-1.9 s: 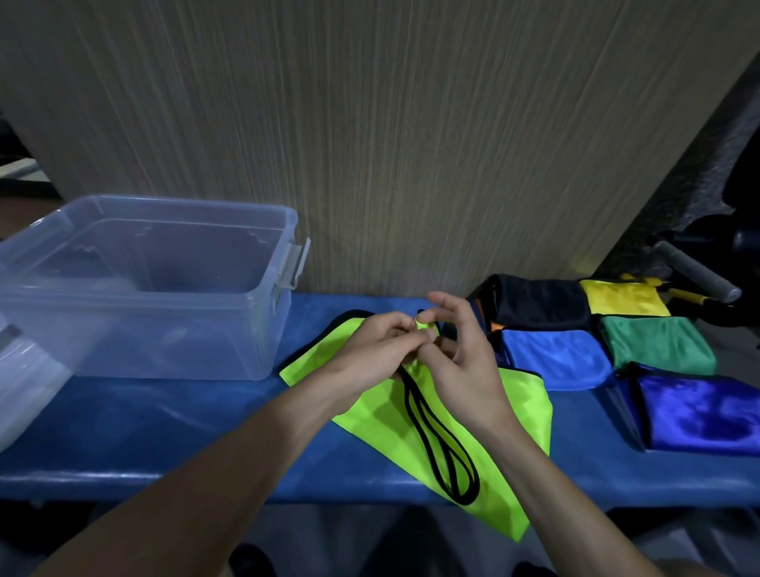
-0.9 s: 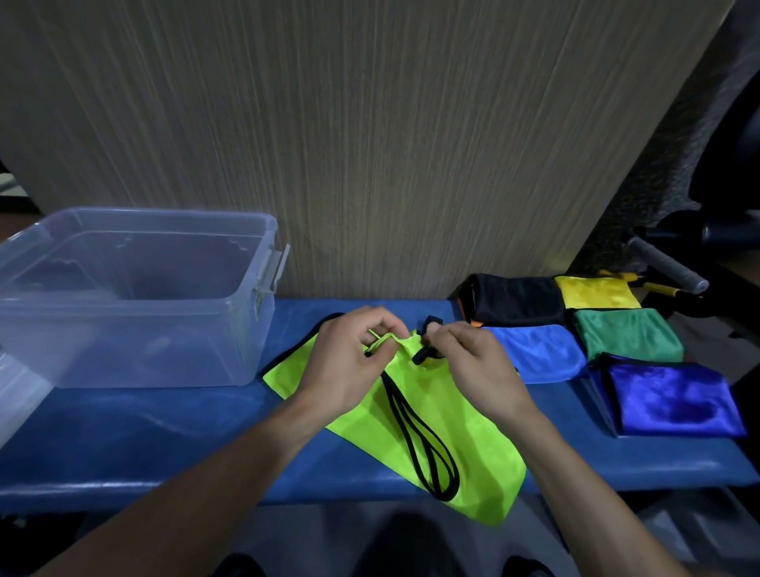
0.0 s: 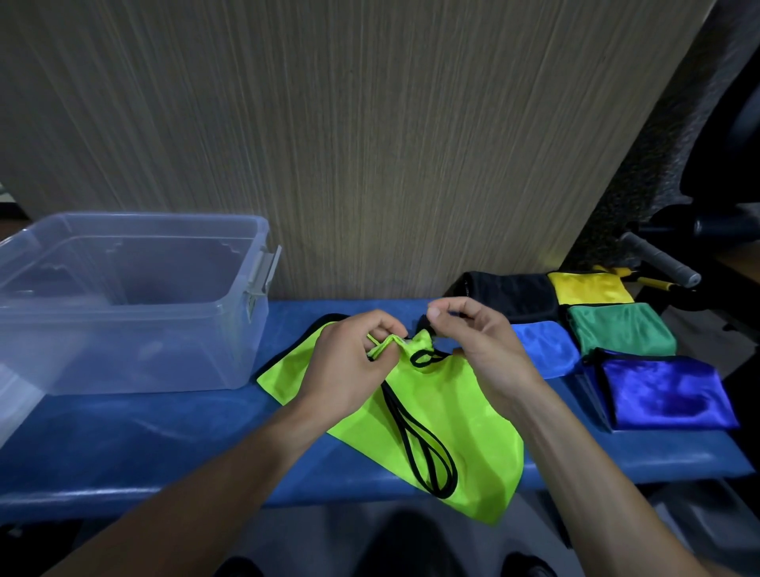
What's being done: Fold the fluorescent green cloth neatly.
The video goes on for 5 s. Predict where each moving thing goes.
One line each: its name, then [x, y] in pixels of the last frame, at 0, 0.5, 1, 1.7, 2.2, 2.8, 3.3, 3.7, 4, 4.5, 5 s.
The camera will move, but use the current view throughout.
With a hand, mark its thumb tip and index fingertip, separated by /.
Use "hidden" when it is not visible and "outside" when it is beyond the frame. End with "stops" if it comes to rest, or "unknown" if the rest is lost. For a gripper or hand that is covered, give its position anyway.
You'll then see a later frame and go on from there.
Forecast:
fluorescent green cloth: [404, 412] [405, 413] [408, 412] [400, 411] [400, 401] [396, 400] [388, 398] [385, 398] [407, 425] [394, 438] [400, 433]
left hand: [396, 342]/[405, 337] [405, 340]/[402, 338] [408, 348]/[406, 342] [404, 324]/[384, 336] [345, 322]/[326, 342] [333, 299]/[329, 311] [333, 309]/[324, 312] [332, 310]/[319, 311] [320, 360]/[305, 361] [416, 335]/[424, 330] [445, 338]/[436, 342]
right hand: [430, 312]/[428, 312] [411, 350]/[414, 330] [430, 315]/[425, 303] [406, 309]/[406, 306] [446, 348]/[446, 343] [457, 383]/[465, 372] [452, 355]/[471, 347] [448, 388]/[485, 415] [470, 370]/[502, 386] [464, 410]/[461, 391] [471, 393]/[469, 378]

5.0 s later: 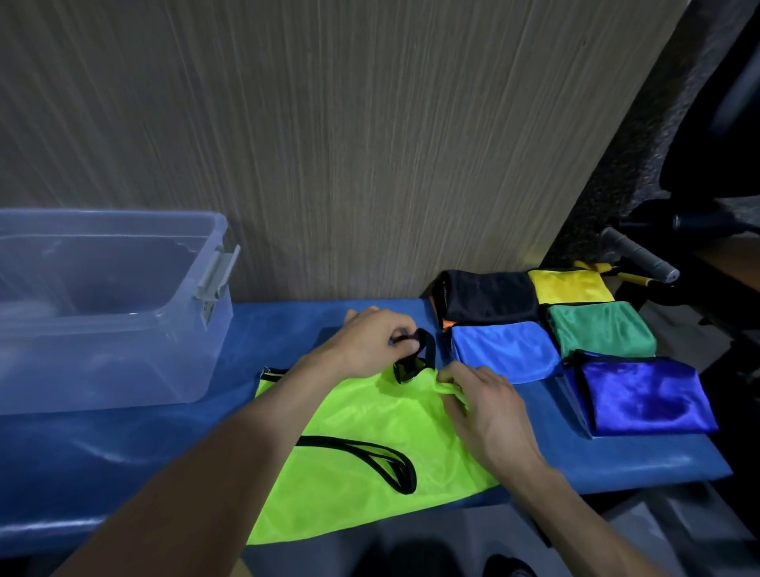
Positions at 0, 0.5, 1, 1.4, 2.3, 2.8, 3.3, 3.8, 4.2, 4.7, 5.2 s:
fluorescent green cloth: [370, 446] [386, 436] [392, 435] [388, 431] [391, 428] [381, 436] [384, 433] [381, 426] [382, 425] [374, 426] [375, 423]
left hand: [419, 343]/[410, 348] [423, 323]/[436, 320] [413, 330]/[444, 332] [404, 305]/[411, 293] [426, 318]/[431, 295] [322, 327]/[325, 342] [293, 370]/[280, 376] [400, 428]/[405, 381] [420, 443]/[412, 366] [402, 373]/[390, 330] [404, 358]/[382, 314]
right hand: [447, 401]/[444, 385] [453, 384]/[448, 359] [460, 383]/[456, 367] [450, 393]/[459, 376] [463, 401]/[469, 389] [462, 380]/[494, 407] [470, 381]/[491, 417] [452, 397]/[465, 414] [450, 403]/[452, 402] [441, 409]/[441, 400] [437, 403]/[440, 394]

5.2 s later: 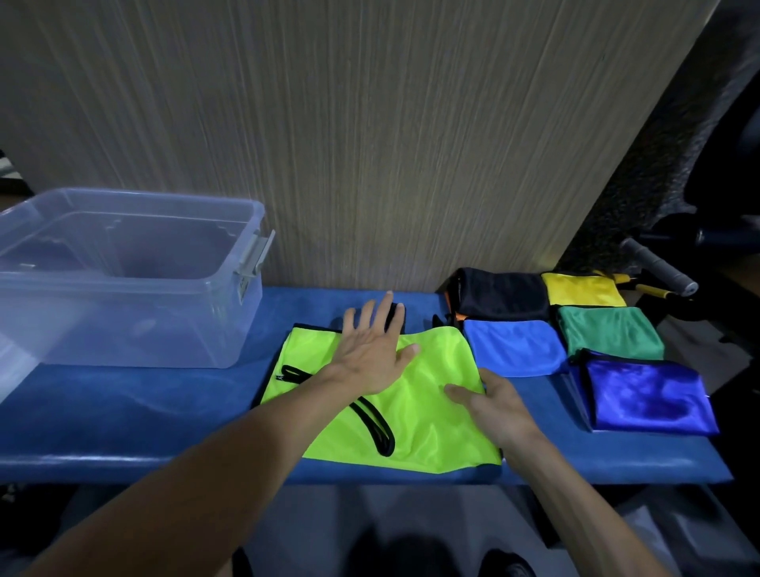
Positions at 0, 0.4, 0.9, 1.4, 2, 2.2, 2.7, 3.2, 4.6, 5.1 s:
fluorescent green cloth: [386, 400] [385, 396] [315, 382] [317, 379] [324, 370] [328, 362] [350, 330] [354, 371] [353, 370] [351, 362]
left hand: [417, 343]/[399, 302] [394, 357]/[397, 331] [300, 340]/[302, 350] [295, 363]/[299, 308] [313, 449]/[324, 406] [289, 407]/[309, 380] [302, 290]/[311, 278] [323, 340]/[321, 323] [357, 429]/[389, 414] [352, 419]/[374, 415]
right hand: [445, 385]/[449, 378] [431, 369]/[432, 358] [271, 386]/[276, 358] [308, 487]/[294, 429] [362, 442]/[344, 429] [363, 400]/[356, 385] [389, 325]/[388, 323] [402, 371]/[413, 342] [399, 462]/[383, 457] [376, 397]/[381, 402]

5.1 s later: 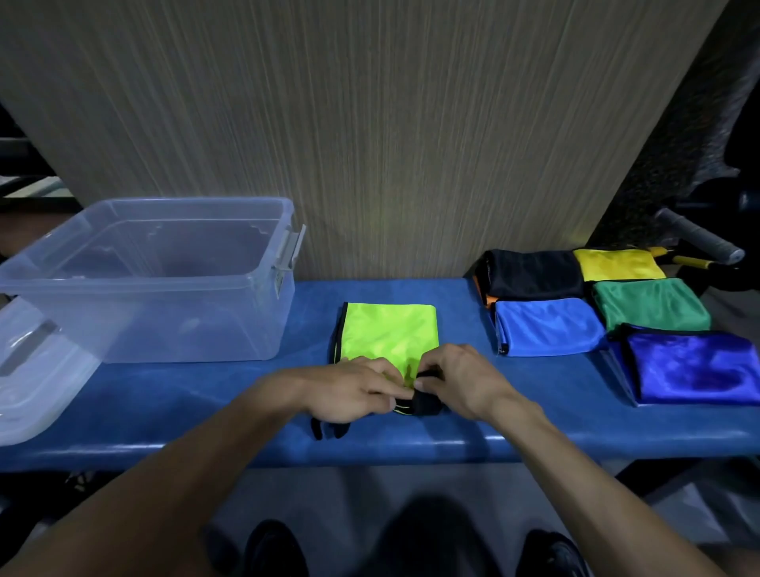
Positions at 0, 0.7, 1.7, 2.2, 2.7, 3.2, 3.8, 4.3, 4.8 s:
fluorescent green cloth: [388, 347] [385, 354] [388, 352] [375, 360] [372, 360] [372, 362] [381, 363] [390, 373] [386, 375]
left hand: [393, 402]/[414, 398] [336, 443]/[310, 414] [346, 415]/[350, 410] [338, 381]/[323, 391] [341, 377]/[350, 374] [351, 434]/[348, 387] [338, 374]/[321, 393] [343, 352]/[322, 380] [343, 347]/[332, 341]
right hand: [415, 380]/[420, 384] [393, 377]/[390, 365] [354, 416]/[363, 362] [359, 435]/[363, 379] [371, 442]/[364, 381] [415, 432]/[406, 387] [428, 390]/[413, 359] [434, 351]/[423, 341] [422, 346]/[424, 354]

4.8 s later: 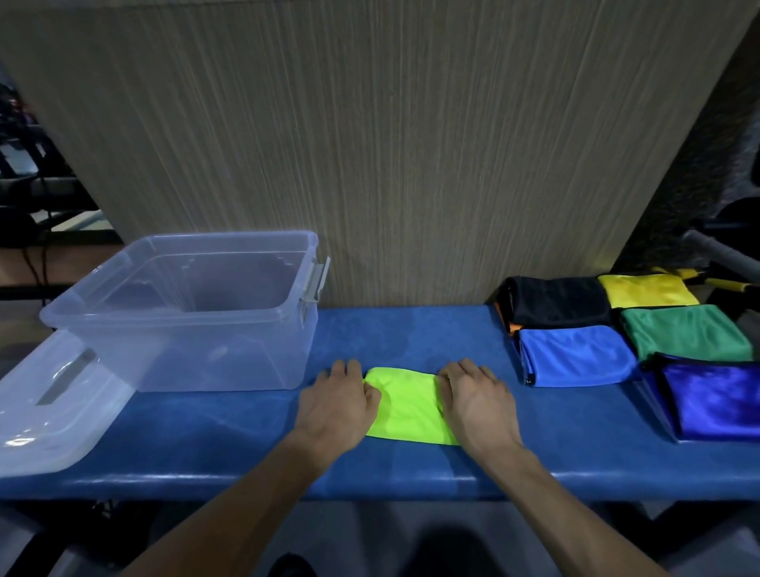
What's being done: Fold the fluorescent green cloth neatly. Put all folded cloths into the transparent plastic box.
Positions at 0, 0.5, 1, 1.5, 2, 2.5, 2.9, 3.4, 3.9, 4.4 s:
fluorescent green cloth: [410, 406] [406, 406] [406, 404] [448, 402] [570, 340] [586, 339] [592, 341] [583, 353] [510, 380] [374, 328]
light blue folded cloth: [576, 356] [576, 356] [576, 356] [576, 356] [576, 356] [576, 356] [573, 379] [584, 386] [505, 423] [363, 366]
left hand: [367, 377]/[355, 371] [377, 369]/[369, 381] [370, 372]/[370, 378] [407, 381]/[396, 398] [525, 314]/[524, 325] [543, 312]/[539, 315] [545, 319]/[537, 330] [528, 348]/[525, 363] [476, 375]/[457, 401] [161, 335]/[167, 299]
right hand: [446, 376]/[448, 384] [444, 374]/[449, 385] [437, 365]/[453, 381] [459, 354]/[471, 360] [595, 301]/[608, 301] [582, 362]/[599, 382] [580, 351]/[573, 380] [570, 361]/[572, 376] [493, 381]/[520, 381] [377, 323]/[377, 325]

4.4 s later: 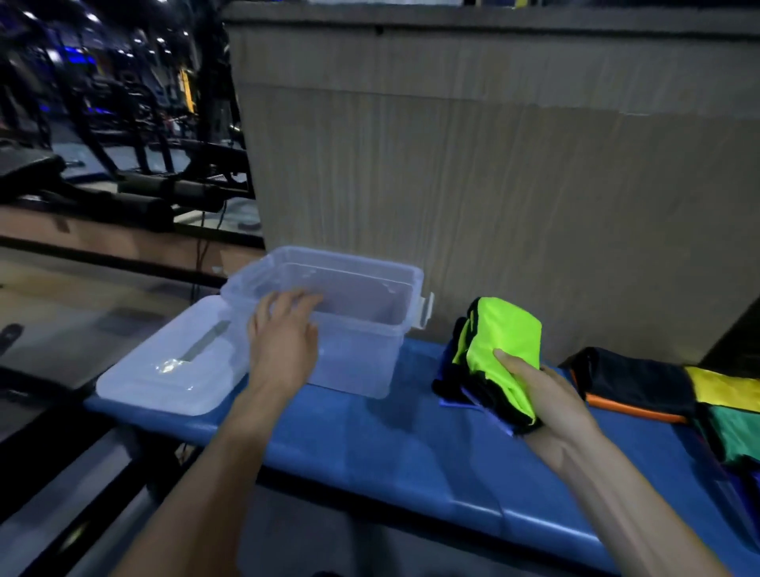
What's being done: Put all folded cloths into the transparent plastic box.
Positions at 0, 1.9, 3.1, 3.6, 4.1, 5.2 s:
fluorescent green cloth: [499, 359] [324, 350] [319, 350] [322, 343] stops
black and orange folded cloths: [632, 384] [632, 384] [632, 384] [632, 384] [633, 386] [489, 252]
left hand: [304, 327]/[314, 300] [275, 331]/[259, 311] [312, 320]/[309, 305] [463, 347]/[458, 342] [464, 336]/[460, 332] [299, 304]/[305, 304]
right hand: [490, 357]/[481, 360] [306, 340]/[331, 324] [325, 328]/[306, 331] [603, 391]/[605, 403] [610, 364]/[613, 383] [492, 253]/[480, 250]

